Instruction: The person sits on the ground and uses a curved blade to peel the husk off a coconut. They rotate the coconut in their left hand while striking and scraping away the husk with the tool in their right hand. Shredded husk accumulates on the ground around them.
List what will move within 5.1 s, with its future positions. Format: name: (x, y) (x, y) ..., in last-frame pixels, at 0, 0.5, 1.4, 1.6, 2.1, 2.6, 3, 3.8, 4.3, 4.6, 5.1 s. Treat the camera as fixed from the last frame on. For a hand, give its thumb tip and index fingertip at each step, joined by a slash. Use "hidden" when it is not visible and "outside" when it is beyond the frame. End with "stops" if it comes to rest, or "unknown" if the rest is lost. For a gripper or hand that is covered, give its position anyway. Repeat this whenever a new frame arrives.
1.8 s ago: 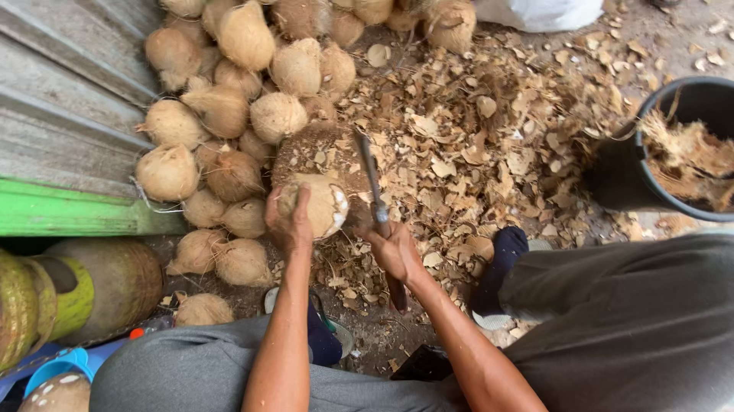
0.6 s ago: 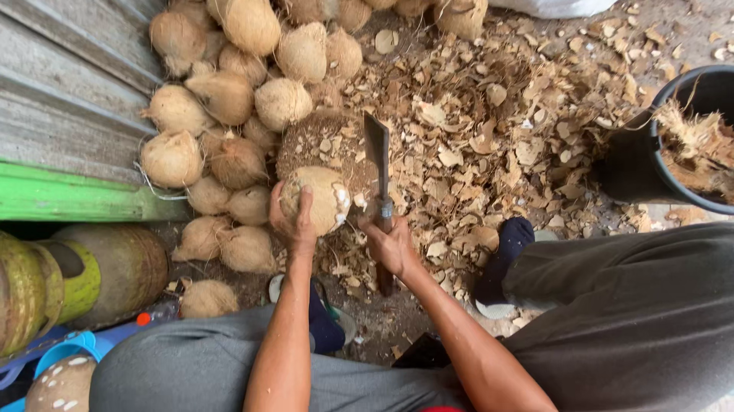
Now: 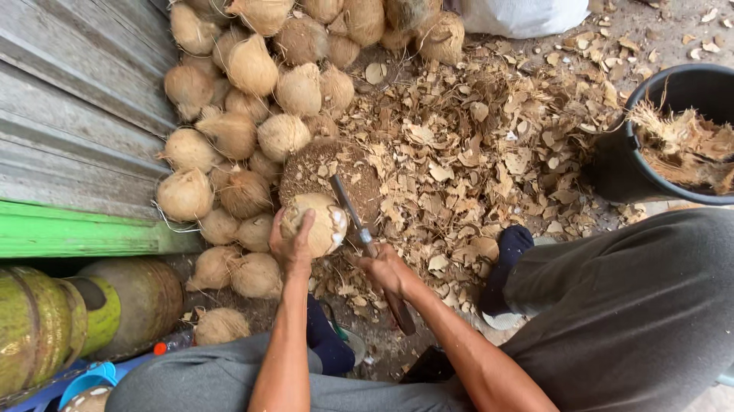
partly shelled coconut: (315, 224) (315, 210) (306, 223) (314, 218) (300, 227) (315, 222) (317, 214) (315, 213) (310, 206) (311, 222) (317, 215)
wooden-handled chopping blade: (367, 243) (379, 229) (376, 227) (375, 221) (390, 215) (368, 230) (369, 226) (374, 218) (376, 208) (374, 243) (371, 240)
left hand: (308, 209)/(290, 200) (292, 198)/(298, 201) (280, 206)/(286, 210) (280, 209)/(287, 213) (268, 205)/(279, 200) (289, 191)/(292, 193) (293, 191)/(303, 200) (288, 199)/(295, 202) (286, 201)/(287, 206) (282, 196)/(286, 206) (291, 190)/(285, 200)
right hand: (356, 256)/(368, 249) (372, 244)/(370, 251) (368, 242)/(378, 244) (366, 239)/(377, 243) (379, 229)/(389, 241) (358, 250)/(367, 265) (360, 245)/(372, 258) (373, 250)/(379, 259) (364, 250)/(370, 259) (367, 252)/(370, 251) (356, 249)/(368, 262)

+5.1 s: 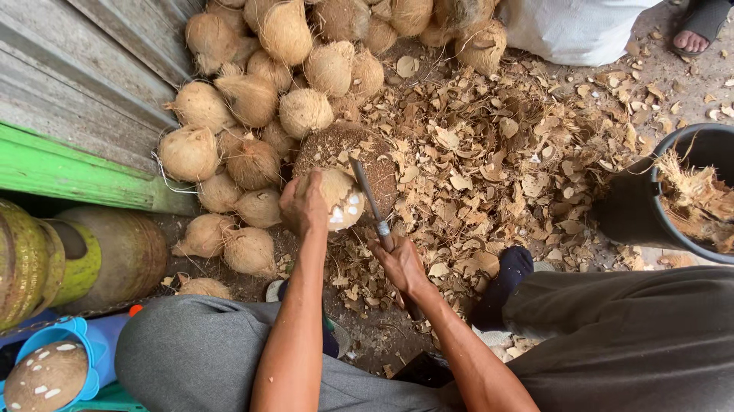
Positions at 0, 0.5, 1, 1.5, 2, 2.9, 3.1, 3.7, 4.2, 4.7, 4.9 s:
partly shelled coconut: (334, 199) (327, 193) (328, 197) (328, 200) (321, 205) (327, 202) (326, 198) (328, 205) (323, 210) (328, 207) (324, 204)
wooden-handled chopping blade: (384, 232) (381, 223) (389, 208) (384, 210) (383, 228) (384, 232) (387, 224) (384, 233) (377, 237) (379, 231) (384, 218)
left hand: (313, 169)/(303, 178) (311, 167)/(309, 172) (305, 168)/(297, 173) (306, 173)/(299, 179) (311, 180)/(296, 178) (313, 172)/(297, 175) (308, 179)/(301, 184) (313, 179)/(302, 182) (307, 178)/(294, 182) (319, 187)/(298, 181) (306, 180)/(303, 182)
right hand: (368, 239)/(377, 254) (375, 237)/(383, 246) (374, 227)/(382, 237) (371, 230)/(377, 238) (370, 244)/(375, 243) (374, 243)/(383, 254) (375, 243)/(384, 248) (368, 249)/(374, 248) (369, 245)/(373, 248) (366, 244)/(372, 251) (377, 234)/(385, 246)

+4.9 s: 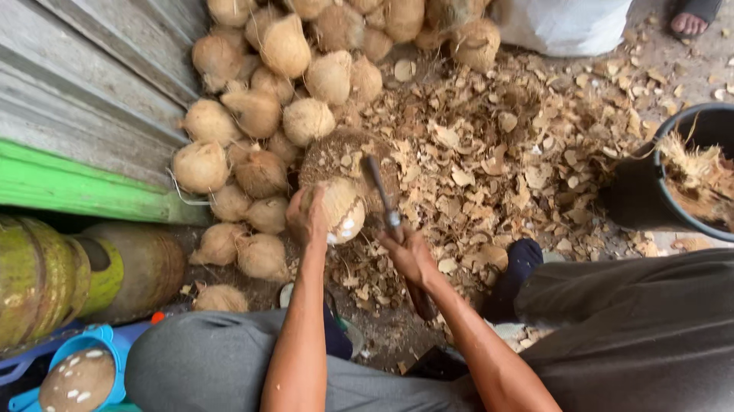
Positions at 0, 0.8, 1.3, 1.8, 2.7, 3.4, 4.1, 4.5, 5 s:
partly shelled coconut: (335, 211) (335, 214) (339, 211) (334, 210) (331, 208) (331, 206) (333, 215) (335, 212) (350, 203)
wooden-handled chopping blade: (393, 223) (393, 235) (395, 235) (395, 235) (385, 238) (393, 220) (398, 231) (390, 233) (456, 196)
left hand: (317, 188)/(314, 190) (316, 184)/(318, 193) (314, 196)/(313, 201) (317, 189)/(312, 195) (312, 176)/(312, 179) (313, 177)/(312, 184) (319, 193)/(308, 197) (318, 195)/(307, 191) (378, 208)/(313, 176)
right hand: (387, 239)/(394, 251) (381, 240)/(392, 253) (383, 259)/(389, 264) (381, 254)/(387, 260) (369, 247)/(379, 256) (375, 236)/(383, 250) (380, 239)/(384, 242) (376, 250)/(375, 248) (437, 211)/(446, 211)

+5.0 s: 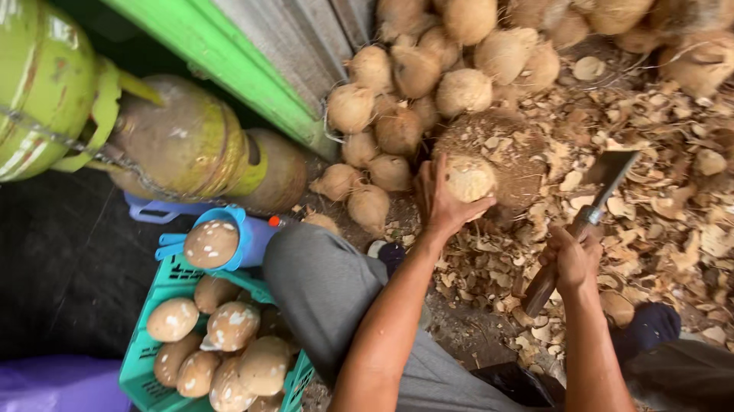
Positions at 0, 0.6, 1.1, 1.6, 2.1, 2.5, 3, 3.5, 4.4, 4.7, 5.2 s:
partly shelled coconut: (466, 187) (471, 171) (445, 182) (438, 188) (446, 195) (452, 186) (450, 181) (452, 179) (451, 174) (456, 172) (456, 179)
wooden-handled chopping blade: (587, 220) (525, 212) (502, 222) (500, 229) (492, 241) (514, 229) (521, 217) (517, 220) (490, 215) (495, 217) (501, 220)
left hand: (493, 202)/(439, 148) (500, 181)/(447, 146) (469, 176)/(428, 156) (457, 178)/(429, 160) (458, 163)/(439, 159) (449, 151)/(438, 160) (449, 150)/(432, 173) (458, 144)/(441, 150) (456, 144)/(437, 145) (454, 143)/(443, 150) (463, 145)/(448, 146)
right hand: (556, 229)/(567, 231) (508, 222)/(511, 224) (480, 230)/(487, 237) (479, 239)/(480, 243) (476, 245)/(485, 255) (493, 238)/(500, 258) (490, 240)/(499, 265) (487, 226)/(489, 249) (476, 224)/(487, 248) (474, 230)/(481, 248) (487, 218)/(492, 238)

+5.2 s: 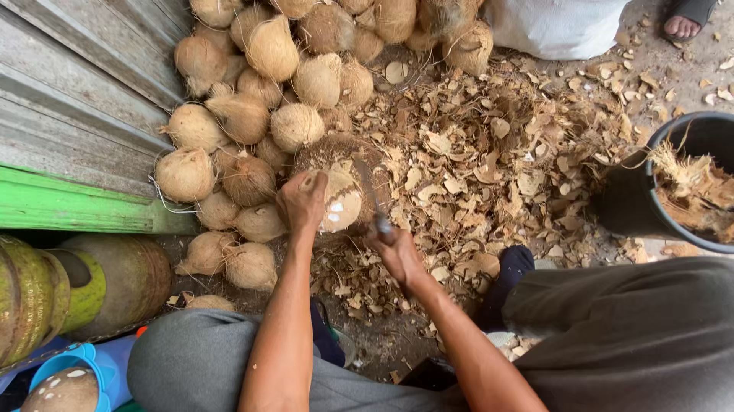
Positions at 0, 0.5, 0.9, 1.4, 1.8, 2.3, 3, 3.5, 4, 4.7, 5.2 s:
partly shelled coconut: (331, 200) (331, 199) (331, 200) (328, 204) (326, 200) (331, 189) (335, 195) (341, 192) (344, 197) (340, 201) (347, 192)
wooden-handled chopping blade: (382, 223) (385, 220) (384, 231) (392, 221) (389, 225) (387, 225) (392, 214) (401, 211) (393, 219) (388, 226) (413, 203)
left hand: (323, 168)/(312, 173) (328, 173)/(312, 170) (328, 168)/(319, 165) (320, 169)/(307, 170) (320, 162)/(316, 168) (323, 163)/(310, 160) (346, 181)/(317, 167) (337, 164)/(319, 166) (339, 161)/(323, 163) (338, 170)/(326, 173) (344, 165)/(326, 161)
right hand: (370, 226)/(382, 242) (372, 238)/(385, 254) (373, 240)/(380, 251) (382, 229)/(389, 243) (376, 226)/(377, 236) (378, 246)/(377, 253) (384, 237)/(387, 236) (388, 220)/(396, 236) (382, 223)/(391, 240) (392, 228)/(389, 244) (396, 228)/(410, 244)

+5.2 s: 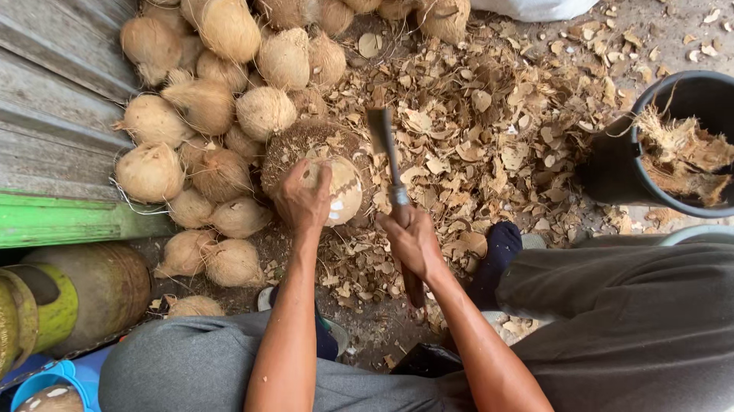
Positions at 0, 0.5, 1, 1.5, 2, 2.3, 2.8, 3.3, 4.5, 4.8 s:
partly shelled coconut: (330, 191) (324, 194) (308, 203) (321, 196) (322, 196) (323, 192) (316, 208) (320, 202) (317, 194) (317, 196)
wooden-handled chopping blade: (399, 198) (388, 221) (384, 216) (377, 218) (379, 218) (370, 219) (383, 219) (380, 228) (370, 236) (378, 223)
left hand: (325, 163)/(307, 159) (318, 161)/(288, 156) (319, 200)/(291, 171) (304, 163)/(303, 173) (306, 165)/(306, 176) (307, 165)/(307, 188) (300, 167)/(302, 174) (301, 171)/(295, 176) (292, 166)/(299, 177) (289, 166)/(297, 179)
right hand: (384, 225)/(399, 240) (376, 235)/(379, 240) (378, 234)/(386, 246) (366, 235)/(372, 246) (366, 234)/(375, 247) (366, 235)/(368, 242) (366, 230)/(380, 247) (371, 231)/(370, 245) (358, 260)/(361, 261) (364, 244)/(362, 246)

